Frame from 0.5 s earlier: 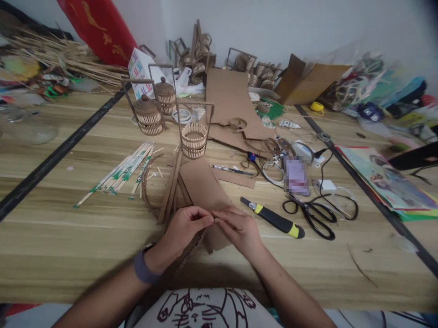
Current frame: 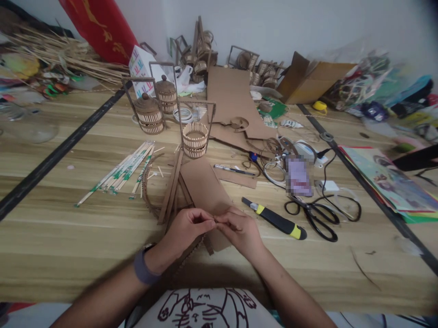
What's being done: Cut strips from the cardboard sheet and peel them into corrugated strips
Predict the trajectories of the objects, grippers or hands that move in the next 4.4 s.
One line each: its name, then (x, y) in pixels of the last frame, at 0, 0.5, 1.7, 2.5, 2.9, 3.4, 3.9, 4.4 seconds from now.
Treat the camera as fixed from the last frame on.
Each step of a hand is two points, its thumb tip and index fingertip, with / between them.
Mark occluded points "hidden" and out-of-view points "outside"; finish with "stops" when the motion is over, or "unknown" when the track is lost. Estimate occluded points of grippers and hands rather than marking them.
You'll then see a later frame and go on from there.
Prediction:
thin brown corrugated cardboard strip: (203, 236) (202, 234) (213, 220) stops
left hand: (216, 224)/(214, 227) (216, 219)/(211, 222) (216, 223)/(211, 224) (218, 227)/(200, 223) (217, 228)/(199, 224) (218, 230)/(203, 224) (218, 228)/(210, 225) (216, 224)/(206, 223)
right hand: (215, 221)/(213, 224) (217, 220)/(208, 214) (214, 222)/(211, 220) (214, 225)/(210, 224) (214, 227)/(210, 224) (212, 228)/(207, 224) (212, 228)/(212, 227) (212, 225)/(206, 217)

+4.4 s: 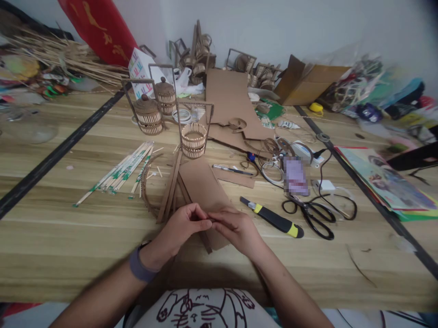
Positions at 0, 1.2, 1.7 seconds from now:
thin brown corrugated cardboard strip: (210, 219) (222, 235) (222, 225)
left hand: (214, 223)/(204, 222) (225, 239)/(226, 241) (225, 230)/(217, 236)
right hand: (211, 224)/(204, 216) (223, 240)/(221, 235) (218, 231)/(215, 221)

